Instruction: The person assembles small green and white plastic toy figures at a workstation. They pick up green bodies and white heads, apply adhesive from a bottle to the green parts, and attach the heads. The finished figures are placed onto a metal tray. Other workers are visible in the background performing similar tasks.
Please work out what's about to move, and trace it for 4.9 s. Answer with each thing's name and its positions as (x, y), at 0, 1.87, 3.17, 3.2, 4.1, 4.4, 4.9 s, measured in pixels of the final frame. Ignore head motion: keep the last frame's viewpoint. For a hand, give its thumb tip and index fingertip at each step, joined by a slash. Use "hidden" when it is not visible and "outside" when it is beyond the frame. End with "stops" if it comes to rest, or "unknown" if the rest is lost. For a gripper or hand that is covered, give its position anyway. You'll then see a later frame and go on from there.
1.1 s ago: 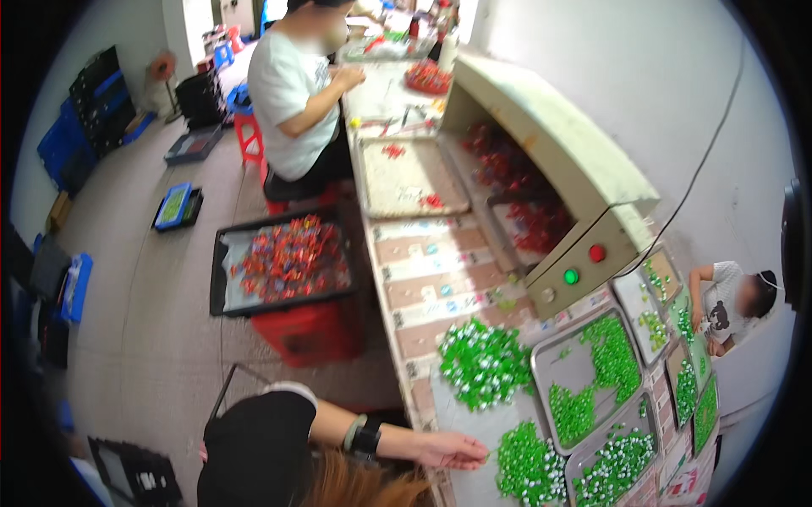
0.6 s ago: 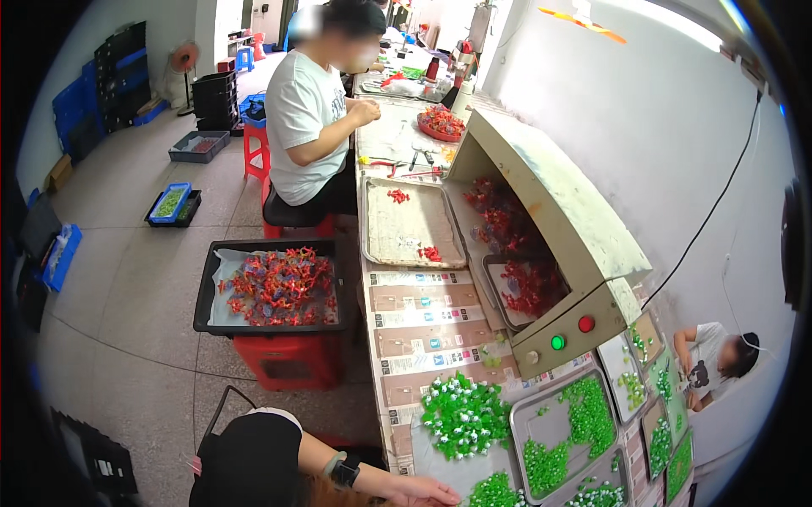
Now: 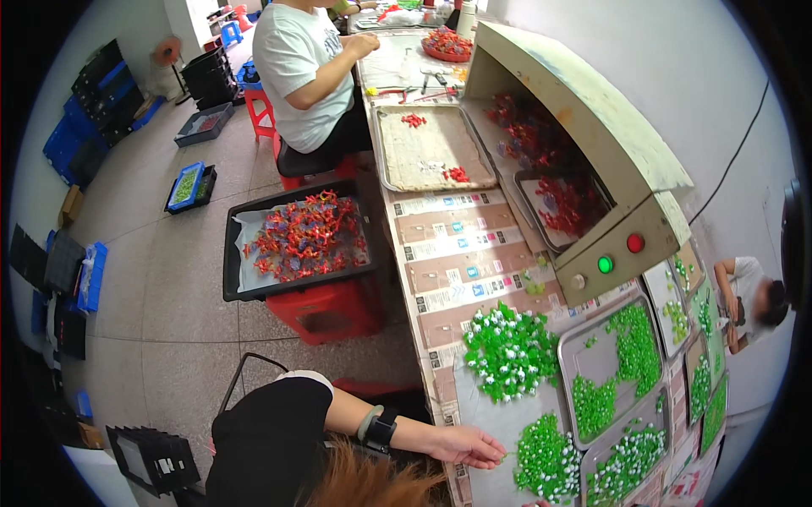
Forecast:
green plastic toy body: (506, 454) (492, 476) (483, 481) stops
left hand: (498, 452)/(503, 454) (488, 473)/(490, 471) (481, 479)/(482, 478) stops
right hand: (532, 505)/(538, 503) (496, 495)/(503, 487) (483, 490)/(486, 486) (484, 490)/(487, 486) (485, 489)/(484, 487) (484, 485)/(484, 483) (493, 484)/(493, 483)

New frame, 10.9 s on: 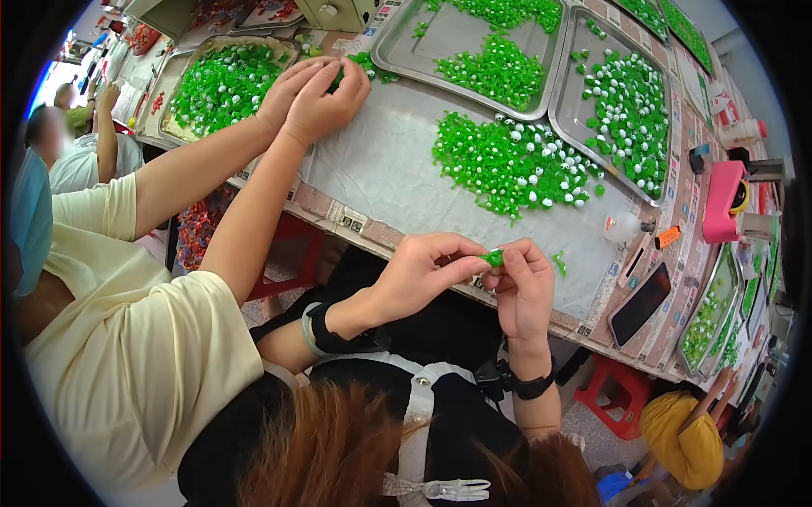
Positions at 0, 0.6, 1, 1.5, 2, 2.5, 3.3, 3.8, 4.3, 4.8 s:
green plastic toy body: (488, 259) (396, 168) hidden hidden hidden hidden hidden hidden hidden hidden
white and green toy head: (496, 257) (401, 169) hidden hidden hidden hidden hidden hidden hidden hidden
left hand: (476, 267)/(481, 260) (390, 178)/(393, 169) (315, 176)/(312, 171) (300, 168)/(297, 164) (448, 181)/(446, 158) (467, 165)/(459, 126) outside (487, 167)/(496, 138) (500, 226)/(513, 220) (486, 196)/(493, 186)
right hand: (511, 250)/(504, 256) (500, 236)/(497, 233) (501, 240)/(499, 238) (496, 243)/(495, 236) (479, 254)/(475, 249) (477, 260)/(473, 254) (497, 284)/(491, 276) (584, 294)/(583, 287) (621, 258)/(654, 244) (609, 236)/(621, 223)

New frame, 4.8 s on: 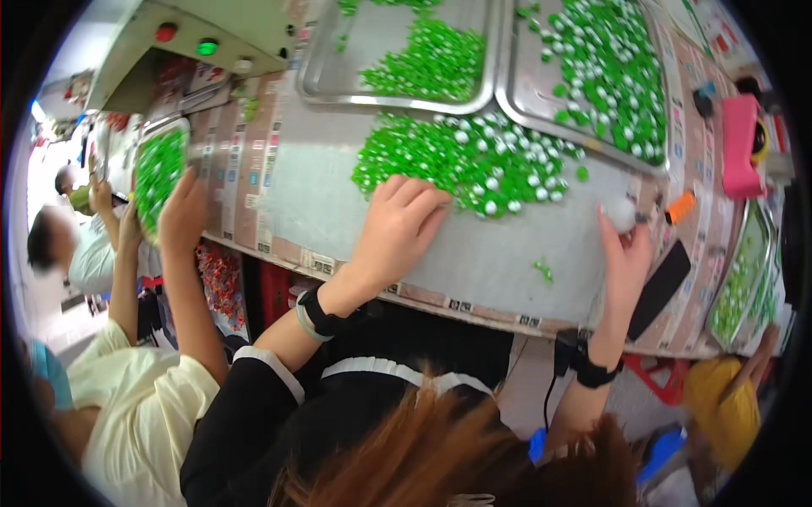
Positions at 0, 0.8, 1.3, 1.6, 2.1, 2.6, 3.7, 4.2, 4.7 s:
translucent glue bottle: (618, 213) (569, 266) (464, 277) (457, 279) (452, 278) (481, 268) (496, 267) (490, 262) (502, 263)
green plastic toy body: hidden (413, 230) (410, 238) (429, 240) (431, 252) (410, 239) (417, 249) stops
left hand: (440, 213)/(445, 202) (415, 233)/(410, 227) (400, 241)/(412, 228) (422, 247)/(427, 232) (422, 257)/(430, 245) (399, 240)/(410, 232) (403, 248)/(416, 251) stops
right hand: (603, 220)/(619, 200) (562, 269)/(573, 245) (471, 284)/(473, 254) (465, 277)/(467, 246) (465, 278)/(463, 247) (482, 274)/(505, 239) (511, 263)/(521, 254) (503, 259)/(515, 255) (521, 259)/(526, 254)

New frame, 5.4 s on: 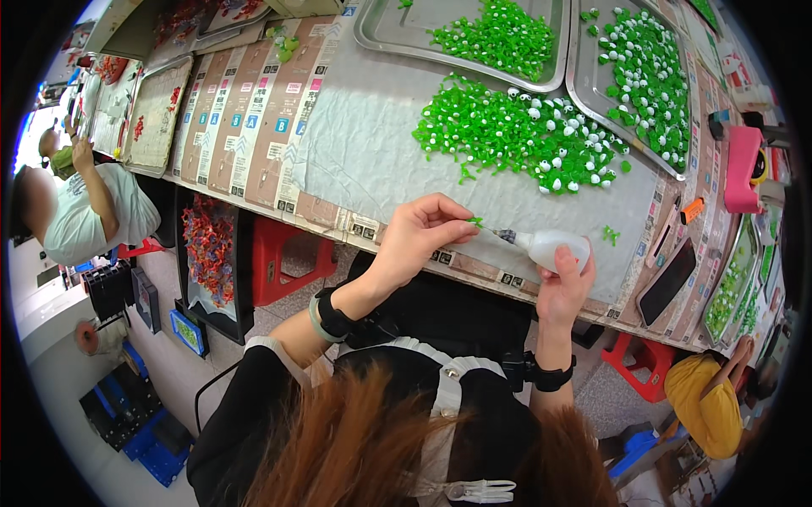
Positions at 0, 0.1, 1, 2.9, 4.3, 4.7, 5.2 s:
translucent glue bottle: (554, 248) (554, 249) (553, 245) (652, 205) stops
green plastic toy body: (477, 221) (477, 221) (477, 220) (478, 229) (496, 239) stops
left hand: (464, 226)/(467, 220) (464, 226)/(467, 220) (464, 220)/(469, 219) (466, 229)/(472, 226) (486, 244)/(487, 241) (487, 253)/(501, 239) (493, 246)/(506, 240)
right hand: (563, 245)/(568, 247) (563, 244)/(569, 247) (561, 243)/(566, 241) (522, 245)/(518, 228) (506, 252)/(507, 245) (513, 259)/(516, 248) (520, 246)/(517, 243)

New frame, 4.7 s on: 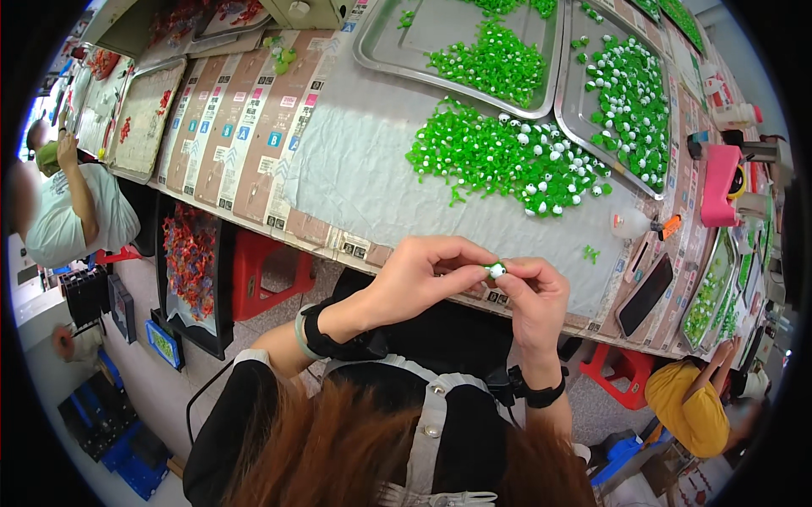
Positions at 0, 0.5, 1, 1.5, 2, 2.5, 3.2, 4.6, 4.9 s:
green plastic toy body: (490, 267) (488, 265) (483, 266) (490, 279) (495, 260) (498, 246) (496, 246) (481, 250) (489, 257)
white and green toy head: (497, 270) (498, 265) (491, 264) (500, 278) (501, 259) (504, 244) (504, 244) (490, 253) (499, 258)
left hand: (478, 273)/(491, 260) (484, 267)/(495, 260) (478, 267)/(486, 263) (484, 286)/(491, 273) (491, 261)/(492, 257) (494, 251)/(494, 246) (496, 251)/(494, 247) (479, 258)/(484, 247) (480, 266)/(487, 253)
right hand: (501, 278)/(504, 267) (508, 266)/(505, 263) (499, 263)/(498, 265) (507, 278)/(508, 276) (512, 252)/(514, 256) (512, 245)/(509, 247) (510, 245)/(509, 248) (497, 259)/(495, 251) (509, 263)/(509, 253)

